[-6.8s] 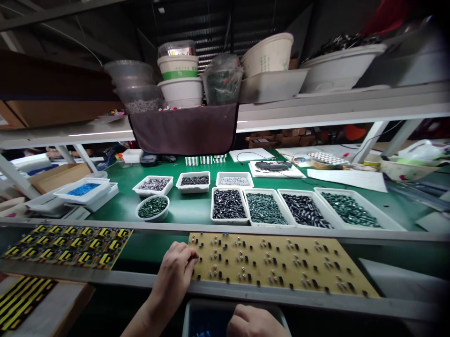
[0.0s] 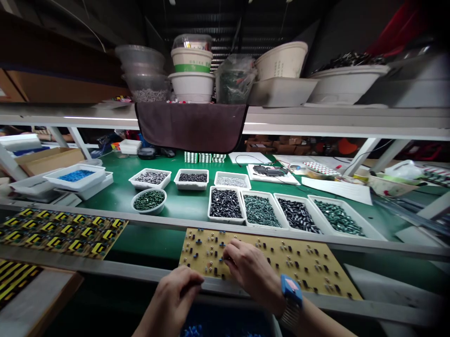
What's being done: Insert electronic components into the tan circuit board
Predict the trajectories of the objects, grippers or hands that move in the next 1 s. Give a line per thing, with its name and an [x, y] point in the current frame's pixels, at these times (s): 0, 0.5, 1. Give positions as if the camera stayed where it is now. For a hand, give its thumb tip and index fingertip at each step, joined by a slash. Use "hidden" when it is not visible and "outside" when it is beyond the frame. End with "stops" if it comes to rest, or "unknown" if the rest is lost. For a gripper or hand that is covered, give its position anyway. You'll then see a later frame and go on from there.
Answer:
left hand: [197, 283]/[204, 285] [193, 253]/[196, 260] [190, 251]/[196, 257]

